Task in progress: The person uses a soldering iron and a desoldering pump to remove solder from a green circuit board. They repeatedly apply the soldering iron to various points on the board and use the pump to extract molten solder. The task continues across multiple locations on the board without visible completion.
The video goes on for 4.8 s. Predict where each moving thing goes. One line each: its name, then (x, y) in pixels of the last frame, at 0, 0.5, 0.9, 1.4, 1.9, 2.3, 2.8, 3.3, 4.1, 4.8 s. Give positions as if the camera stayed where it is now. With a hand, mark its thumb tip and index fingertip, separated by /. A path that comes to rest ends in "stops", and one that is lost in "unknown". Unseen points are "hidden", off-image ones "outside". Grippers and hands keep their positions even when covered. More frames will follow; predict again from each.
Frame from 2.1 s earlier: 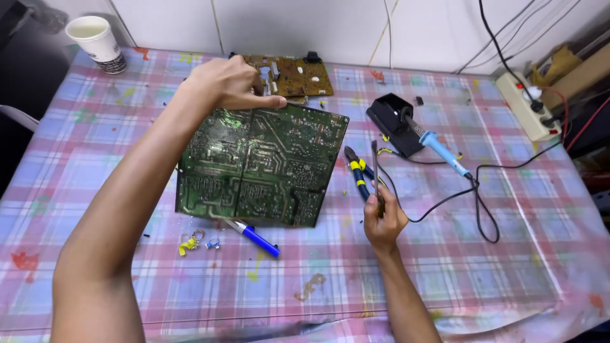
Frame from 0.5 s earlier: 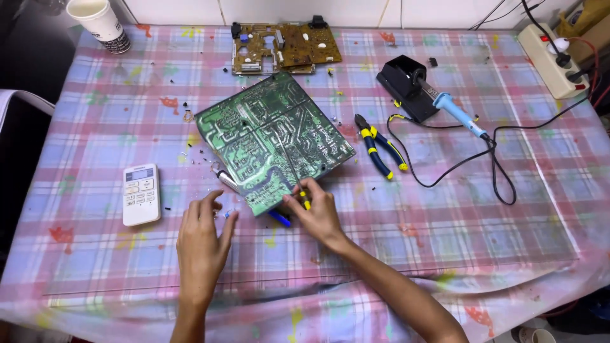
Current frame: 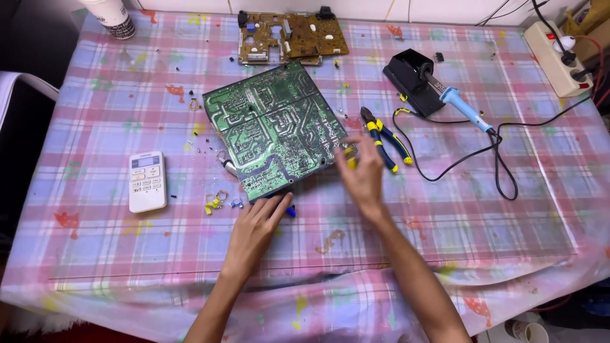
yellow-handled screwdriver: (347, 154) (346, 153) (366, 149) (356, 148) stops
blue and silver desoldering pump: (284, 207) (227, 234) (168, 217) (210, 122) (189, 137) (153, 134) (176, 131) (183, 116) (195, 141) (204, 138)
light blue soldering iron: (456, 100) (456, 100) (456, 100) (456, 100) (459, 97) (387, 114) (379, 126) (381, 125) (394, 123) (389, 125)
left hand: (274, 209)/(290, 197) (234, 247)/(242, 245) (183, 222)/(152, 206) (194, 116)/(183, 94) (163, 124)/(184, 102) (140, 125)/(129, 115) (163, 124)/(158, 119) (192, 119)/(197, 110) (149, 137)/(176, 127) (197, 131)/(174, 132)
right hand: (336, 151)/(341, 144) (329, 165)/(341, 156) (365, 159)/(366, 149) (425, 137)/(435, 132) (480, 103)/(479, 102) (401, 116)/(408, 115) (396, 119)/(400, 118) (390, 121)/(398, 119) (410, 116)/(409, 117) (404, 117)/(406, 117)

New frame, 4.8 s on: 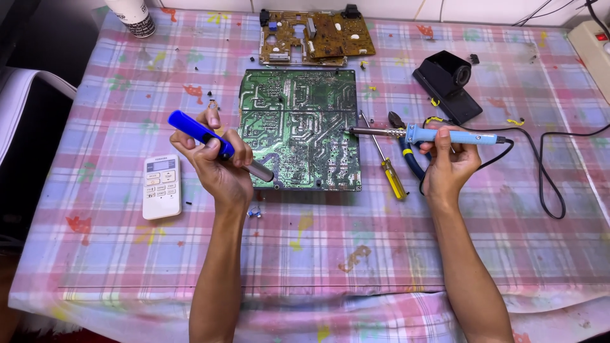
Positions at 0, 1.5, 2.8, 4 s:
blue and silver desoldering pump: (223, 148) (283, 135) (286, 135) (341, 185)
light blue soldering iron: (424, 135) (418, 139) (384, 184) (457, 116)
left hand: (214, 139)/(190, 141) (302, 137)/(265, 115) (302, 134)/(279, 125) (379, 197)/(378, 196)
right hand: (443, 127)/(444, 127) (436, 129)/(437, 132) (380, 193)/(385, 193) (481, 115)/(473, 114)

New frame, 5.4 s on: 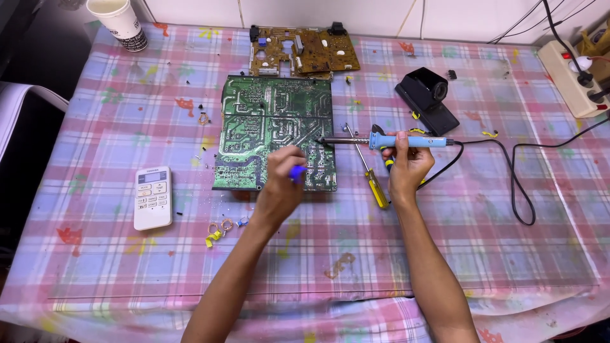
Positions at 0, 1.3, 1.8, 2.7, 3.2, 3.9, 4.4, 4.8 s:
blue and silver desoldering pump: (296, 171) (250, 151) (243, 136) (266, 144) (265, 145) (272, 145) (272, 144) (263, 140)
light blue soldering iron: (387, 141) (387, 137) (376, 103) (358, 96) (348, 93) (347, 93) (349, 93) (359, 127)
left hand: (302, 163)/(303, 159) (263, 143)/(239, 125) (247, 133)/(231, 127) (277, 145)/(263, 135) (278, 147)/(265, 137) (284, 149)/(270, 137) (283, 147)/(269, 137) (272, 142)/(255, 134)
right hand: (403, 131)/(397, 135) (402, 126)/(396, 132) (379, 89)/(378, 98) (352, 89)/(355, 89) (337, 82)/(345, 85) (340, 86)/(343, 87) (344, 88)/(345, 88) (351, 128)/(360, 125)

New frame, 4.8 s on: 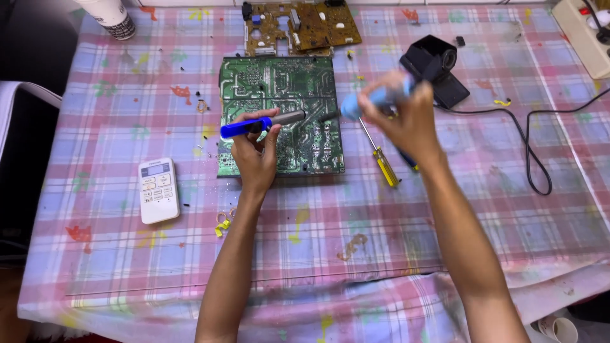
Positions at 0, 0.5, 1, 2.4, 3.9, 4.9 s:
blue and silver desoldering pump: (266, 123) (260, 121) (262, 121) (278, 127) (243, 126) (197, 136)
light blue soldering iron: (367, 102) (369, 161) (390, 141) (394, 138) (351, 67) (357, 73)
left hand: (276, 124)/(257, 116) (270, 123)/(251, 116) (273, 124)/(254, 116) (290, 128)/(274, 119) (263, 123)/(251, 113) (212, 127)/(199, 129)
right hand: (359, 103)/(368, 99) (364, 167)/(368, 164) (401, 138)/(398, 138) (405, 131)/(404, 131) (344, 62)/(348, 61) (351, 65)/(353, 67)

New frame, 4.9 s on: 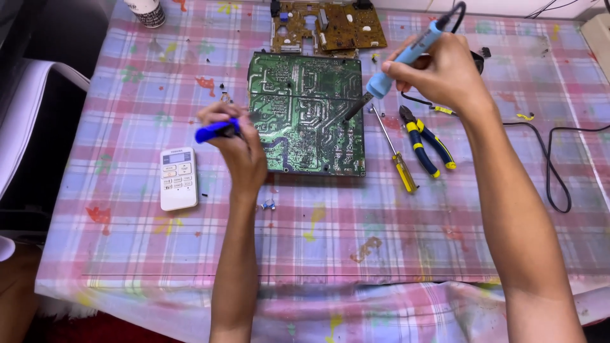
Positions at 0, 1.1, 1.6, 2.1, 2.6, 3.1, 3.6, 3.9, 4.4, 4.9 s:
blue and silver desoldering pump: (227, 127) (300, 126) stops
light blue soldering iron: (391, 74) (379, 178) (404, 165) (407, 162) (423, 159) (422, 158) (406, 176) (411, 162) (414, 172) (408, 170)
left hand: (242, 118)/(230, 119) (317, 126)/(300, 117) stops
right hand: (386, 66)/(387, 68) (378, 189)/(374, 186) (405, 166)/(405, 165) (409, 162)/(410, 162) (432, 158)/(428, 156) (429, 158)/(426, 159) (402, 180)/(403, 181) (409, 167)/(408, 169) (418, 172)/(418, 174) (407, 172)/(409, 175)

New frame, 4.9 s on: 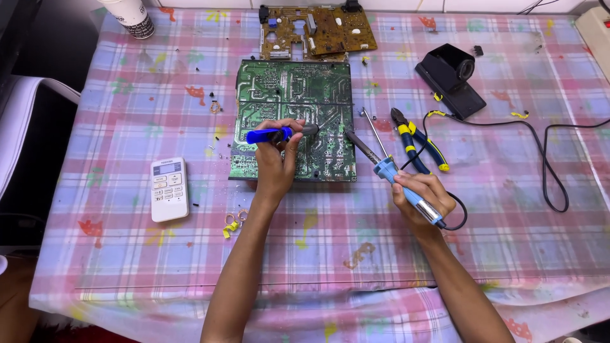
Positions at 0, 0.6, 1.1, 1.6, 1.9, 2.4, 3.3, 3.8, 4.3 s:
light blue soldering iron: (395, 177) (403, 171) (417, 117) (388, 82) (384, 82) (383, 83) (393, 90) (384, 86) (402, 100)
right hand: (393, 179)/(396, 182) (412, 169)/(410, 170) (420, 103)/(420, 109) (385, 79)/(383, 77) (380, 82)/(379, 78) (379, 83)/(377, 80) (386, 88)/(386, 88) (377, 83)/(377, 87) (400, 96)/(402, 91)

